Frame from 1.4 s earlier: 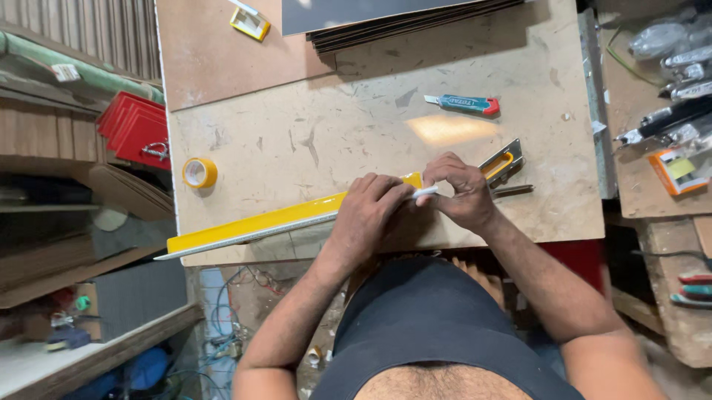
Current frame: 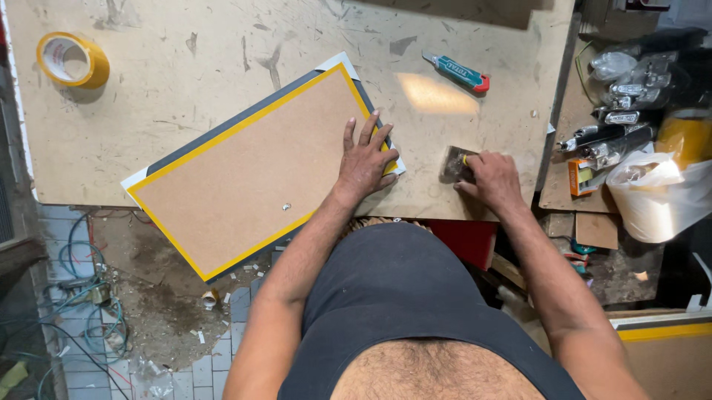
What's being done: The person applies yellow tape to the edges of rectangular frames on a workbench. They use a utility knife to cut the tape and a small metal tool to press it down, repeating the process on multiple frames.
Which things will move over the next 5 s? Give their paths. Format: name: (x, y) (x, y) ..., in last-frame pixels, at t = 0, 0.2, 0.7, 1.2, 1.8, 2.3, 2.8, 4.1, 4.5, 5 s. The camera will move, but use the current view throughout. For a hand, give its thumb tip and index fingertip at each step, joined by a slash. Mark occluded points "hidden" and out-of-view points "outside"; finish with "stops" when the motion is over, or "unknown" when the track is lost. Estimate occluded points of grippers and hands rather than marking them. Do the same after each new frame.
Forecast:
yellow-taped display frame with white corners: (261, 172) (261, 172) (260, 176) (250, 194) (294, 254) (448, 263) outside (480, 390) (453, 382) (254, 219)
metal staple gun with yellow grip: (462, 167) (423, 175) (410, 175) (443, 150) stops
white corner protector: hidden hidden hidden hidden hidden hidden hidden outside outside (378, 236)
left hand: (392, 181)/(391, 163) (393, 178)/(391, 160) (393, 181)/(390, 155) (145, 265)/(109, 267) (262, 318)/(238, 301) (436, 316)/(407, 323) (537, 334)/(551, 365) (558, 295)/(609, 300) outside (358, 272)/(339, 248)
right hand: (455, 187)/(468, 163) (426, 185)/(436, 184) (399, 183)/(416, 183) (370, 200)/(362, 178) (396, 144)/(389, 115) outside unknown

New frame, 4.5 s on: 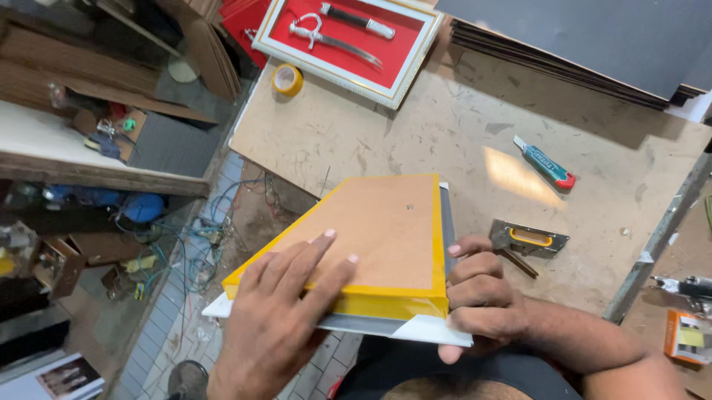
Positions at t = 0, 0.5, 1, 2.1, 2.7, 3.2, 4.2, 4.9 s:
yellow-taped display frame with white corners: (362, 250) (323, 182) (316, 165) (317, 163) (308, 134) (437, 138) outside outside
metal staple gun with yellow grip: (526, 242) (526, 242) (526, 242) (450, 232) (649, 248) stops
white corner protector: (434, 330) (400, 237) (399, 204) (399, 204) hidden hidden hidden hidden
left hand: (335, 314)/(355, 270) (373, 271)/(370, 239) (411, 229)/(407, 207) (412, 221)/(405, 200) (310, 191)/(337, 189) (392, 199)/(399, 194) outside outside
right hand: (437, 364)/(451, 319) (418, 251)/(417, 247) (423, 222)/(414, 213) (420, 225)/(441, 225) (350, 232)/(373, 192) (470, 223)/(493, 218) outside outside

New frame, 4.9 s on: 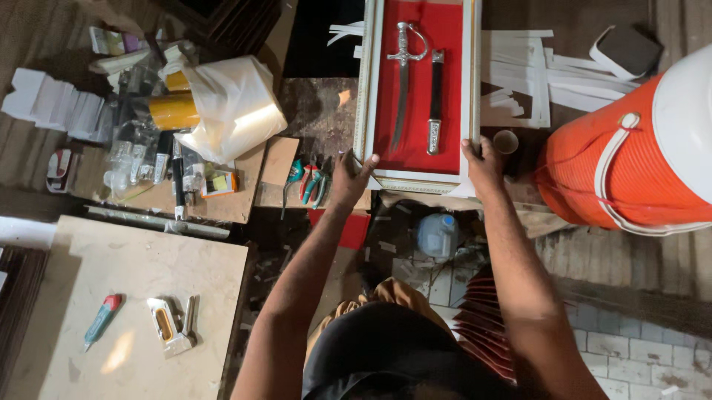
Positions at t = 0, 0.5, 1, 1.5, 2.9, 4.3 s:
yellow-taped display frame with white corners: (418, 89) (364, 156) hidden hidden hidden hidden
left hand: (377, 159)/(353, 148) (260, 242)/(239, 226) outside outside outside outside

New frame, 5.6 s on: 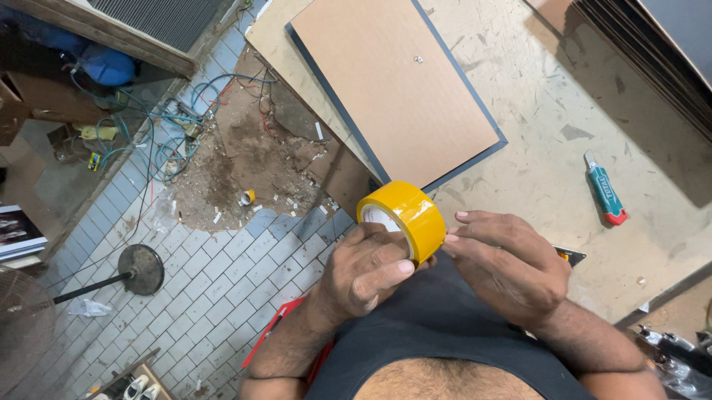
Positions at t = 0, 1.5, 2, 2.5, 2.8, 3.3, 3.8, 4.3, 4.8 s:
yellow tape roll: (400, 222) (401, 203) (406, 200) (410, 199) (412, 201) (412, 200) (416, 200) (429, 197) (430, 191)
teal and red utility knife: (605, 191) (605, 191) (605, 191) (605, 191) (605, 191) (605, 191) (605, 191) (563, 170) (457, 194)
left hand: (420, 266)/(405, 264) (415, 203)/(414, 196) (423, 186)/(421, 189) (425, 184)/(422, 188) (427, 185)/(424, 189) (428, 185)/(425, 191) (430, 189)/(426, 192) (443, 185)/(439, 185) (436, 179)/(438, 181)
right hand: (447, 249)/(450, 236) (541, 135)/(544, 132) (526, 124)/(527, 123) (524, 125)/(528, 122) (526, 123)/(530, 121) (524, 125)/(546, 100) (540, 155)/(580, 114) (560, 177)/(557, 176) (455, 200)/(462, 193)

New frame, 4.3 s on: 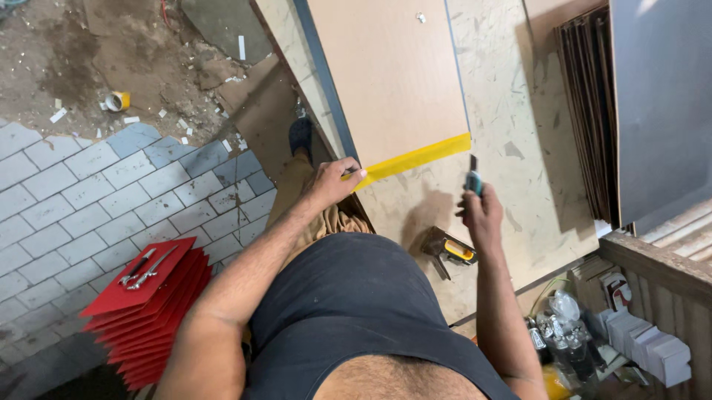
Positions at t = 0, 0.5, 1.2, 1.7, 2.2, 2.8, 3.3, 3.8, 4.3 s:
white sword display frame with brown backing: (389, 64) (389, 64) (389, 64) (389, 64) (389, 64) (383, 54) (465, 81) stops
yellow tape roll: (347, 180) (350, 175) (280, 178) (350, 116) (335, 127) (367, 159) (455, 196) (395, 106) outside
teal and red utility knife: (473, 183) (378, 188) (400, 70) (469, 110) stops
left hand: (364, 171)/(359, 168) (359, 165)/(359, 165) (291, 170)/(284, 156) (375, 167)/(376, 131) (343, 168)/(366, 141) (374, 197)/(391, 171) (455, 212)/(473, 199) (385, 132)/(421, 120) outside
right hand: (469, 190)/(467, 187) (374, 196)/(382, 189) (384, 112)/(387, 86) (388, 158)/(375, 139) (423, 153)/(423, 129) (512, 128)/(523, 115) (461, 208)/(478, 196) (432, 207)/(436, 210) (437, 222)/(435, 224)

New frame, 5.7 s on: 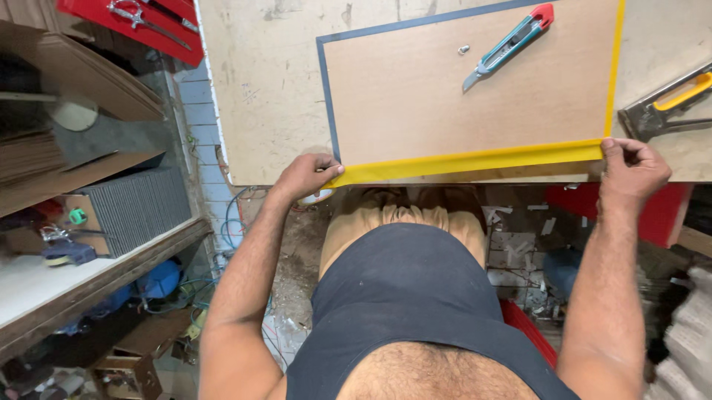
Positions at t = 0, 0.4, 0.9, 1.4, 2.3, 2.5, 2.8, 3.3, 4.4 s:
yellow tape roll: (319, 186) (321, 186) (321, 184) (330, 177) (370, 167) (372, 168) (374, 167) (330, 175) (337, 134)
teal and red utility knife: (510, 47) (510, 47) (510, 47) (510, 47) (390, 167) (388, 179) (394, 216) (428, 73) (428, 73)
left hand: (342, 169)/(339, 173) (344, 167)/(341, 170) (347, 164)/(340, 170) (356, 159)/(347, 165) (374, 157)/(372, 153) (375, 157)/(373, 154) (377, 155)/(374, 153) (347, 177)/(335, 157) (356, 164)/(359, 146)
right hand: (607, 143)/(612, 145) (609, 149)/(614, 147) (380, 197)/(390, 151) (575, 144)/(638, 102) (389, 181)/(389, 144) (389, 193)/(387, 155) (396, 218)/(377, 184) (413, 135)/(403, 112) (606, 137)/(581, 129)

